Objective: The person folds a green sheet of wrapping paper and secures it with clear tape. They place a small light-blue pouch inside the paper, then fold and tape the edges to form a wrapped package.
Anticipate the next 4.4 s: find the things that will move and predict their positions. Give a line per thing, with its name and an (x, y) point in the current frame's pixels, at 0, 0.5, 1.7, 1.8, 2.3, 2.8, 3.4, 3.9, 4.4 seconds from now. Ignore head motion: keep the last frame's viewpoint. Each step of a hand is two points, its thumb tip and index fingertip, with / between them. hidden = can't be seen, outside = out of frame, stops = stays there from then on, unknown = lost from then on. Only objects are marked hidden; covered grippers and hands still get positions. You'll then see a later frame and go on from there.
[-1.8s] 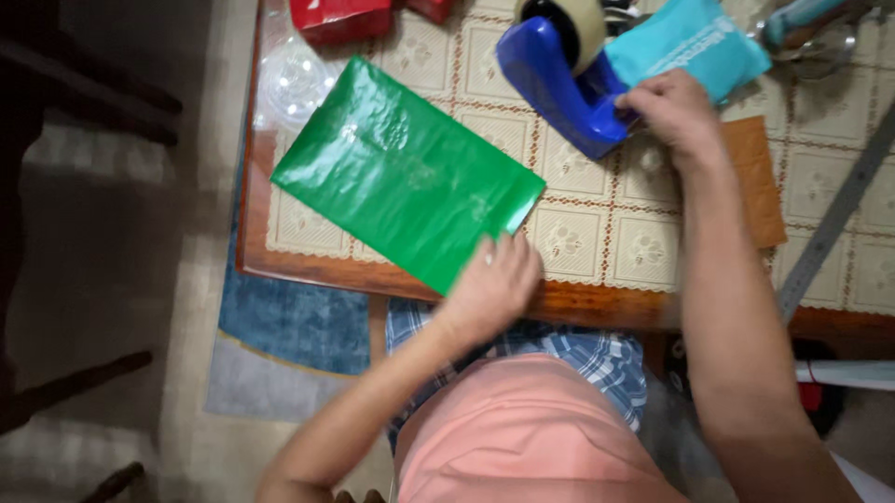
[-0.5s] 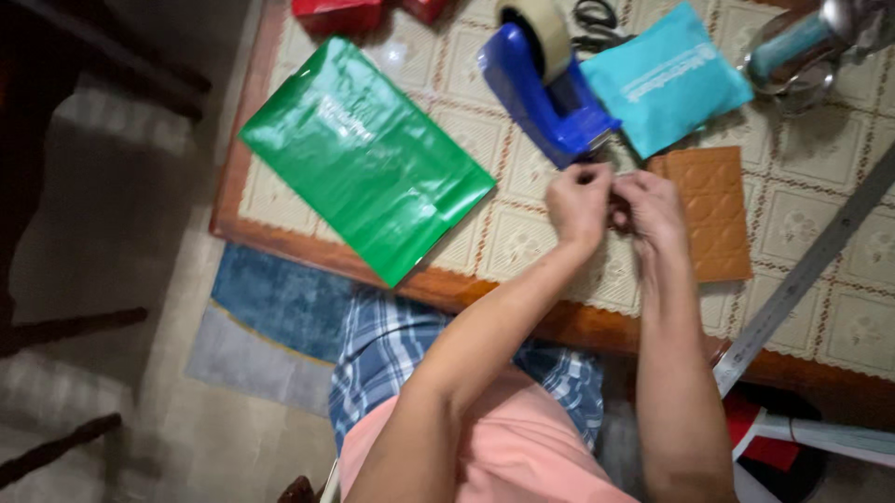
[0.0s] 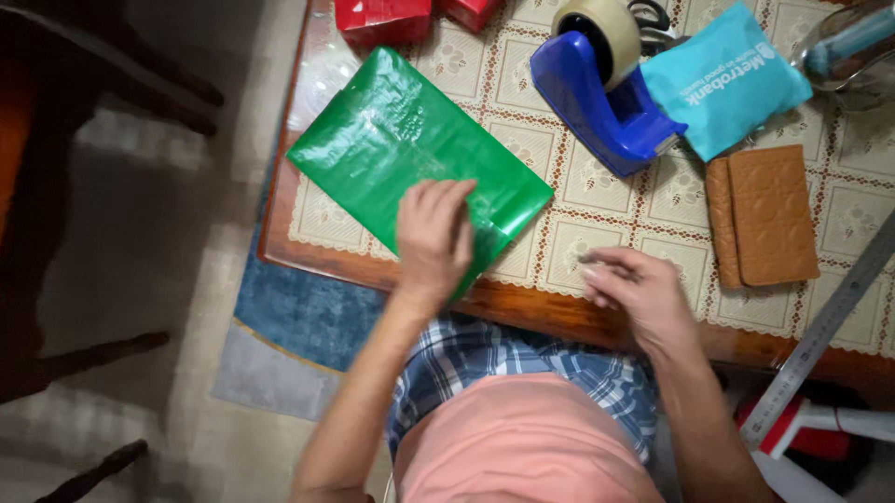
green wrapping paper sleeve: (417, 165) (379, 89) (409, 79) (409, 80) (404, 81) (406, 95) (406, 99) (394, 129) (390, 128)
strip of clear tape: (587, 268) (503, 210) (478, 199) (480, 195) (476, 198) (491, 196) hidden hidden hidden
left hand: (473, 216)/(478, 185) (471, 207)/(452, 162) (465, 165)/(457, 161) (466, 164)/(458, 159) (466, 165)/(456, 159) (433, 170)/(445, 140) (475, 198)/(454, 127) (487, 216)/(462, 178) (487, 211)/(484, 209)
right hand: (590, 271)/(585, 254) (509, 205)/(522, 173) (492, 209)/(503, 182) (492, 205)/(503, 179) (487, 203)/(503, 167) (527, 201)/(539, 157) (481, 231)/(500, 179) (533, 203)/(532, 190) (501, 191)/(498, 200)

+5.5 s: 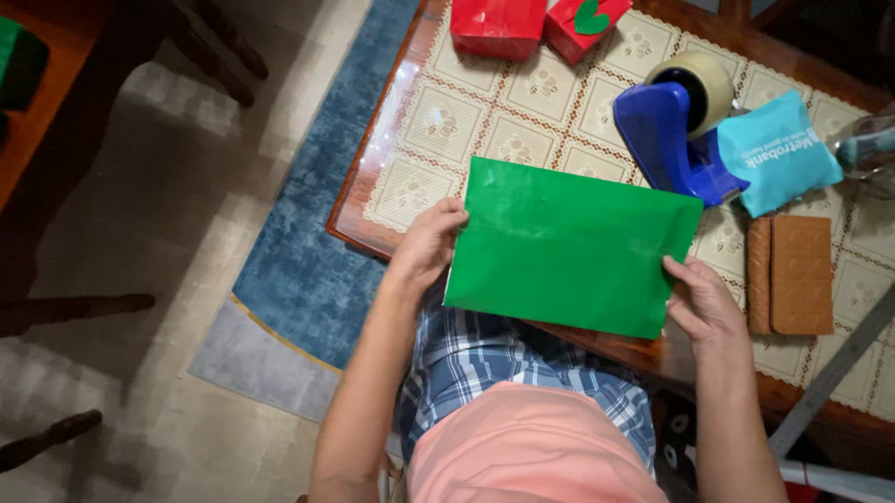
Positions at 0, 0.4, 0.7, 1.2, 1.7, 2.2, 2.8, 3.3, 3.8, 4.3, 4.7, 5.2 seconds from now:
green wrapping paper sleeve: (566, 247) (560, 253) (546, 234) (603, 295) (603, 289) (599, 292) (560, 272) (564, 222) (556, 214) (561, 197) (577, 210) (563, 206)
left hand: (469, 211)/(474, 210) (481, 228)/(493, 221) (446, 209)/(454, 228) (571, 229)/(571, 212) (612, 184)/(612, 160) (622, 183)/(621, 173) (564, 147)/(543, 152) (550, 127)/(550, 91) (533, 343)/(548, 284) (540, 310)/(548, 297) (560, 325)/(576, 309) (573, 316)/(566, 306)
right hand: (669, 259)/(655, 253) (672, 245)/(655, 244) (671, 227)/(659, 211) (663, 212)/(647, 208) (634, 199)/(643, 172) (632, 185)/(631, 179) (633, 163)/(624, 165) (583, 203)/(586, 165) (588, 306)/(595, 271) (574, 308)/(582, 297) (578, 319)/(586, 303) (594, 304)/(596, 298)

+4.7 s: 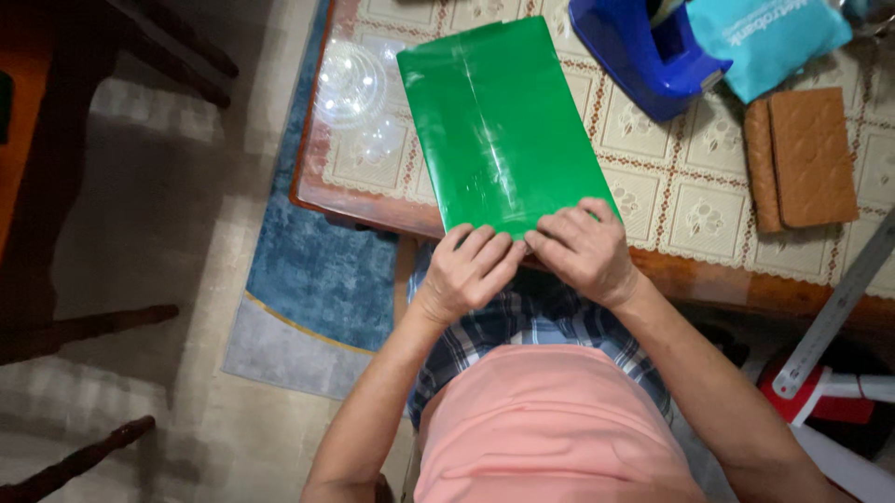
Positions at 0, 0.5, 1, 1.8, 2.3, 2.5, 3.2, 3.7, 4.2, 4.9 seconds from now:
green wrapping paper sleeve: (503, 137) (492, 137) (485, 140) (486, 144) (476, 156) (495, 143) (493, 131) (503, 144) (484, 130) (516, 132)
brown quilted wallet: (800, 159) (800, 159) (800, 159) (800, 159) (800, 159) (800, 159) (800, 159) (791, 138) (752, 163) (489, 124)
left hand: (510, 262)/(520, 242) (522, 251)/(511, 241) (448, 114)/(405, 67) (424, 53)/(416, 49) (387, 63)/(392, 65) (416, 64)/(398, 28) (537, 175)/(508, 104) (509, 191)/(522, 119) (542, 261)/(531, 188) (531, 268)/(535, 202)
right hand: (528, 253)/(530, 234) (546, 236)/(547, 228) (482, 187)/(482, 133) (553, 152)/(586, 106) (593, 144)/(597, 127) (592, 154)/(595, 129) (602, 162)/(601, 147) (721, 145)/(823, 113) (695, 202)/(786, 112) (509, 182)/(494, 86)

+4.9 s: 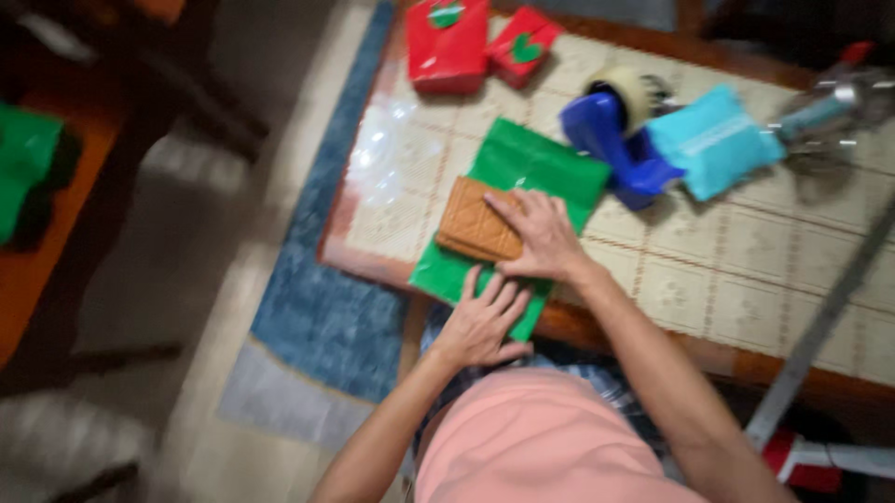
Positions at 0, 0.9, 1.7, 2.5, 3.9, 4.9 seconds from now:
green wrapping paper sleeve: (510, 231) (514, 223) (503, 212) (477, 205) (497, 220) (494, 212)
light-blue Metrobank pouch: (713, 141) (713, 141) (713, 141) (713, 141) (634, 108) (489, 224)
brown quilted wallet: (492, 224) (512, 217) (511, 194) (595, 241) (677, 258) (677, 258)
left hand: (524, 349)/(527, 289) (533, 327)/(522, 286) (466, 306)/(469, 272) (506, 268)/(494, 237) (497, 261)/(498, 242) (504, 260)/(476, 211)
right hand: (504, 272)/(495, 195) (513, 270)/(508, 192) (555, 230)/(495, 167) (608, 285)/(583, 207) (704, 140)/(721, 106) (492, 232)/(489, 194)

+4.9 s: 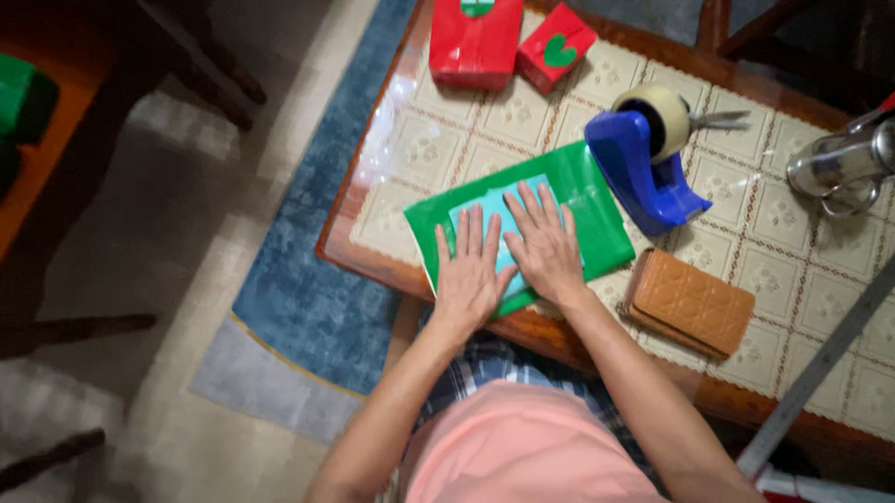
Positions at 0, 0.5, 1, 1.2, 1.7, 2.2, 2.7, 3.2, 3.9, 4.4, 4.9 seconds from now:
green wrapping paper sleeve: (520, 231) (520, 231) (520, 231) (520, 231) (520, 231) (520, 231) (520, 231) (516, 232) (496, 252) (501, 240) (478, 234)
light-blue Metrobank pouch: (506, 235) (518, 237) (521, 234) (520, 232) (520, 229) (634, 243) (628, 243) (641, 258) stops
small steel teapot with red spout cap: (843, 161) (843, 161) (843, 161) (843, 161) (843, 161) (843, 161) (843, 161) (609, 172) (532, 191) (544, 192) (586, 166)
left hand: (513, 271)/(492, 217) (503, 267)/(455, 207) (495, 263)/(457, 211) (495, 262)/(457, 209) (494, 262)/(457, 208) (560, 277)/(565, 231) (598, 316)/(631, 274) (471, 217)/(470, 187) (420, 239)/(413, 220) (448, 228)/(456, 222) (410, 222)/(447, 223)
right hand: (506, 241)/(508, 201) (557, 220)/(574, 183) (562, 216)/(567, 187) (562, 215)/(566, 187) (547, 220)/(558, 183) (676, 222)/(686, 205) (822, 209)/(812, 208) (658, 219)/(637, 236) (572, 224)/(559, 240) (590, 222)/(578, 231) (633, 199)/(616, 214)

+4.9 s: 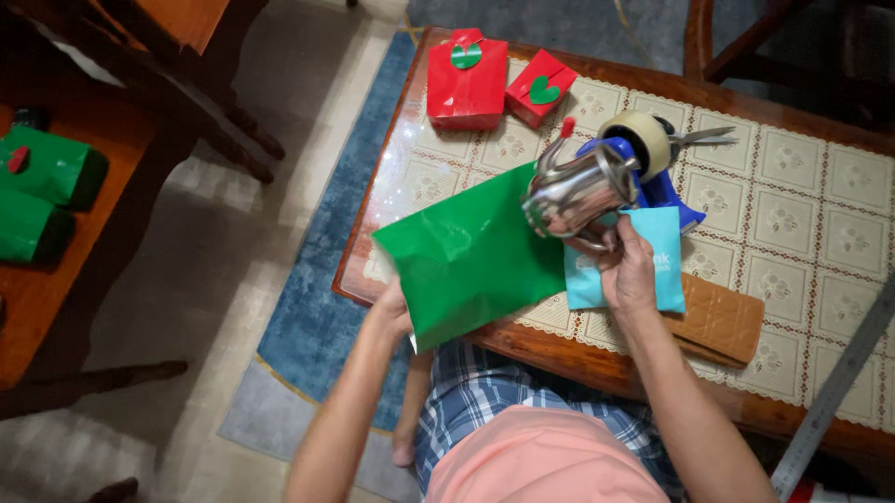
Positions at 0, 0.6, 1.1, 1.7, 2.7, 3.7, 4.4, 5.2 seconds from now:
green wrapping paper sleeve: (478, 258) (472, 256) (454, 252) (475, 247) (458, 237) (506, 208) (519, 174) (529, 218)
small steel teapot with red spout cap: (579, 191) (662, 197) (601, 209) hidden hidden hidden hidden hidden
left hand: (416, 254)/(452, 253) (438, 241)/(471, 244) (406, 238)/(438, 241) (414, 233)/(441, 239) (431, 226)/(455, 235) (543, 179)/(528, 176) (480, 237)/(467, 179) (464, 226)/(467, 187)
right hand: (628, 219)/(614, 235) (727, 201)/(705, 210) (643, 192)/(643, 209) (581, 201)/(573, 201) (549, 190)/(539, 190) (529, 244)/(532, 192) (528, 240)/(530, 194) (530, 218)/(519, 188)

